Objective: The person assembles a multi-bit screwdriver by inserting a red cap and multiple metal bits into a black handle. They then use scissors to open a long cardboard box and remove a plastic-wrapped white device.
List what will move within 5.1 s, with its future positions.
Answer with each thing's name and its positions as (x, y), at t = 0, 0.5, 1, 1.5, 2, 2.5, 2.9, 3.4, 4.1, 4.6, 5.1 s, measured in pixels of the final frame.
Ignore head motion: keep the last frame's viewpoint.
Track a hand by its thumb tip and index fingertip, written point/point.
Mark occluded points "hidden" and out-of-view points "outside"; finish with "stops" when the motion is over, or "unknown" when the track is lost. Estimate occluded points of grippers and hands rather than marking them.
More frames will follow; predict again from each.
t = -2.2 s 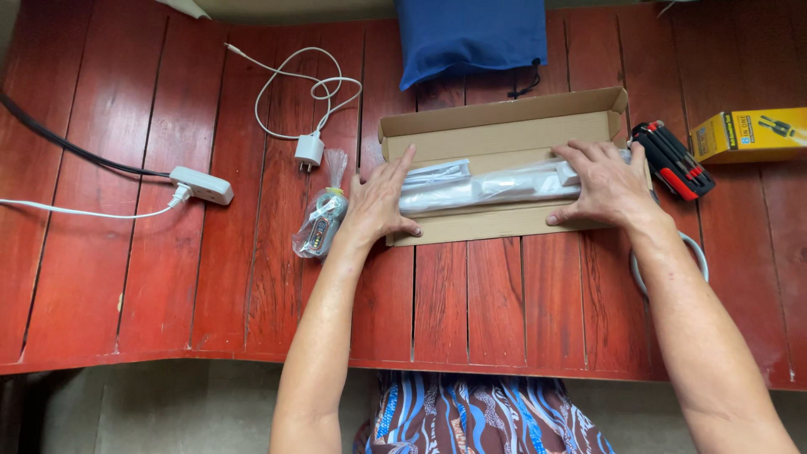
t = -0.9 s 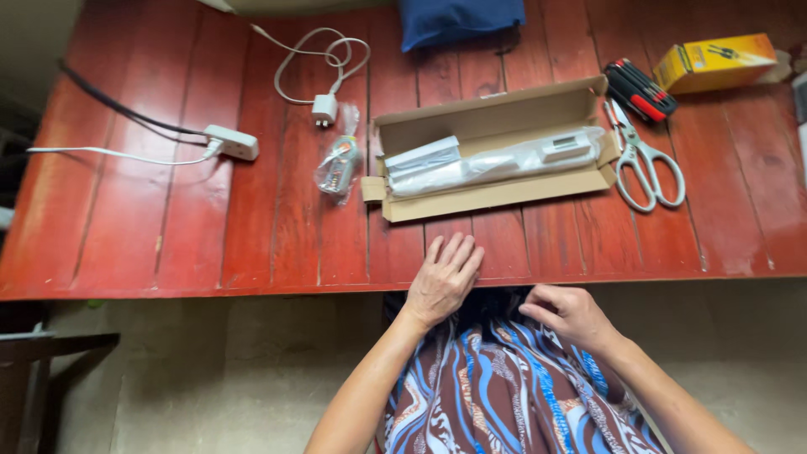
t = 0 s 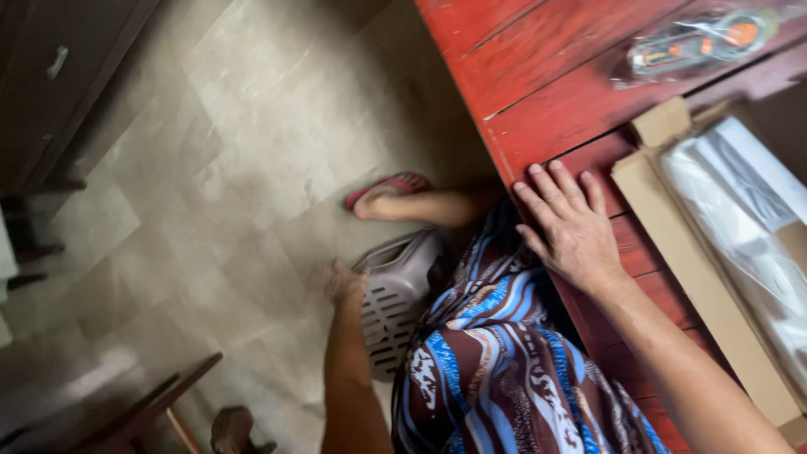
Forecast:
long white light bar: (754, 259) (754, 259) (754, 259) (793, 294) (788, 290) (770, 275) (675, 229) (667, 230) (636, 248) (624, 253) (633, 270)
clear plastic sleeve: (754, 256) (754, 256) (754, 256) (796, 293) (791, 289) (777, 266) (685, 219) (675, 221) (642, 242) (628, 248) (637, 265)
gray plastic stool: (397, 303) (422, 280) hidden hidden hidden hidden hidden hidden hidden hidden hidden
left hand: (371, 262)/(335, 256) (436, 282)/(416, 291) (451, 286)/(437, 281) (658, 305)/(654, 293) (656, 287)/(696, 263) (797, 211)/outside outside (782, 271)/(777, 245) (740, 224)/(744, 257) (713, 217)/(732, 243) (721, 218)/(727, 259)
right hand: (519, 229)/(519, 183) (511, 238)/(511, 193) (587, 255)/(591, 232) (792, 374)/outside (766, 343)/outside (787, 321)/(755, 312) (641, 347)/(665, 311) (653, 345)/(641, 320) (732, 439)/(783, 450) outside (789, 362)/outside

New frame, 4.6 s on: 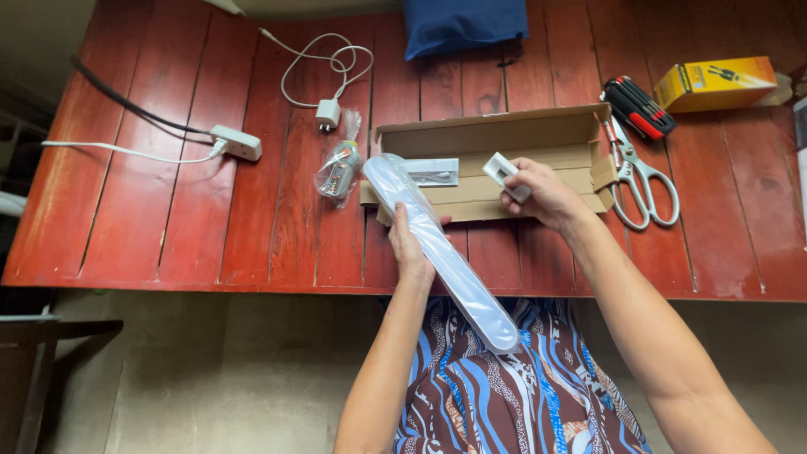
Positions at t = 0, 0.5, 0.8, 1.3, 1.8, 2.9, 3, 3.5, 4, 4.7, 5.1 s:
long white light bar: (441, 252) (446, 251) (447, 248) (441, 229) (434, 223) (396, 221) (395, 217) (426, 198) (521, 213) (478, 206) (478, 208)
clear plastic sleeve: (439, 248) (442, 247) (441, 243) (434, 226) (425, 219) (396, 222) (395, 216) (424, 196) (347, 204) (487, 209) (641, 209)
left hand: (396, 203)/(423, 199) (393, 200)/(424, 206) (380, 203)/(430, 209) (379, 174)/(354, 151) (333, 152)/(336, 151) (341, 190)/(368, 176) (339, 192)/(355, 175) (386, 178)/(384, 163) (298, 204)/(288, 198) (420, 201)/(422, 199) (616, 241)/(606, 221)
right hand: (510, 171)/(502, 167) (493, 202)/(495, 181) (493, 299)/(461, 272) (481, 310)/(487, 267) (475, 302)/(489, 256) (509, 270)/(506, 272) (516, 266)/(519, 261) (501, 270)/(496, 270) (592, 250)/(580, 248) (545, 234)/(571, 212) (618, 209)/(622, 196)

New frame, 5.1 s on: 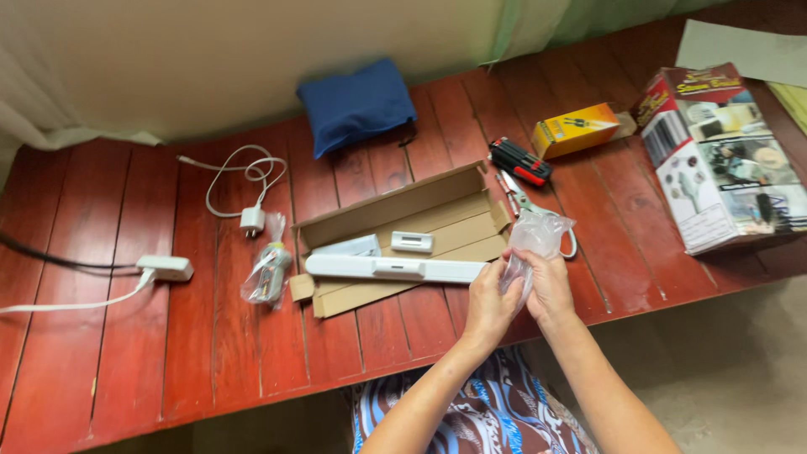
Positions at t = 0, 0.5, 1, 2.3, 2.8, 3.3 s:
clear plastic sleeve: (532, 246) (536, 199) (498, 104) (671, 127) (661, 184) (628, 174)
steam brush box: (719, 158) (719, 158) (719, 158) (737, 148) (737, 125) (692, 131)
left hand: (519, 278)/(507, 262) (505, 224)/(510, 211) (478, 125)/(483, 111) (619, 140)/(633, 126) (624, 198)/(628, 185) (611, 201)/(614, 165)
right hand: (518, 248)/(519, 236) (568, 190)/(556, 182) (519, 176)/(530, 141) (701, 199)/(781, 141) (718, 155)/(796, 116) (653, 167)/(729, 142)

